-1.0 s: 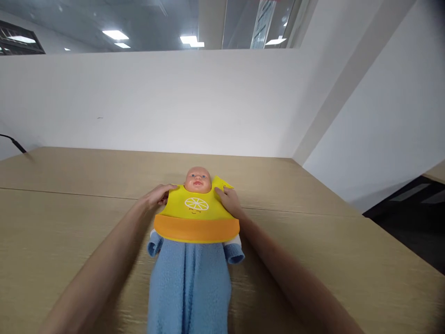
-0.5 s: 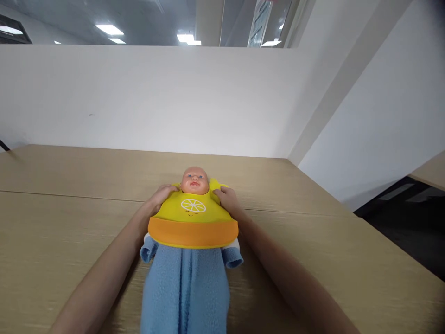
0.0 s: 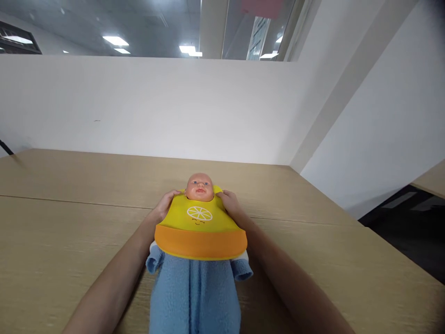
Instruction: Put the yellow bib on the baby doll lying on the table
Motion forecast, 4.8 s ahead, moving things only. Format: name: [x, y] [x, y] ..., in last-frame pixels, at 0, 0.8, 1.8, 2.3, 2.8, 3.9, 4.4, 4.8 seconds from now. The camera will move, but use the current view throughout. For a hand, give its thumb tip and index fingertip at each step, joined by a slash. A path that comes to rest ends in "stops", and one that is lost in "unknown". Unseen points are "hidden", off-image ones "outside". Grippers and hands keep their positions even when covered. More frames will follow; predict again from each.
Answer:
right hand: [219, 195]/[219, 199] [207, 195]/[204, 194] unknown

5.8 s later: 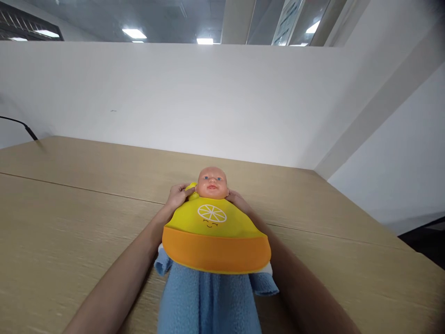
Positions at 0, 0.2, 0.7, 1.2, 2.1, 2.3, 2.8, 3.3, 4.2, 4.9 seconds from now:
left hand: [197, 189]/[196, 190] [198, 189]/[197, 192] [195, 186]/[192, 191] [192, 187]/[192, 191] [194, 188]/[196, 190] [195, 188]/[195, 191] [191, 191]/[195, 191] [188, 194]/[189, 193] [192, 190]/[191, 189] [186, 201]/[195, 196]
right hand: [221, 198]/[213, 194] [219, 198]/[212, 193] [219, 196]/[212, 192] [220, 195]/[211, 191] [219, 195]/[212, 191] [219, 195]/[212, 189] [220, 195]/[213, 190] [221, 195]/[214, 191] [219, 195]/[213, 188] [234, 205]/[227, 204]

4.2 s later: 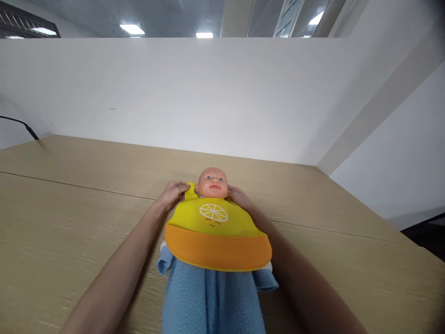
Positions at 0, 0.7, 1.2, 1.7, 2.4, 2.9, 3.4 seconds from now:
yellow bib with orange pocket: [216, 232] [214, 232] [214, 229] [212, 225] [207, 224] [205, 225] [207, 221]
baby doll in blue romper: [214, 270] [213, 269] [211, 266] [210, 264] [203, 263] [201, 263] [204, 259]
left hand: [193, 188]/[192, 187] [187, 198]/[196, 193] stops
right hand: [220, 193]/[214, 186] [235, 202]/[228, 201] [233, 207]/[228, 204] [235, 203]/[229, 198] stops

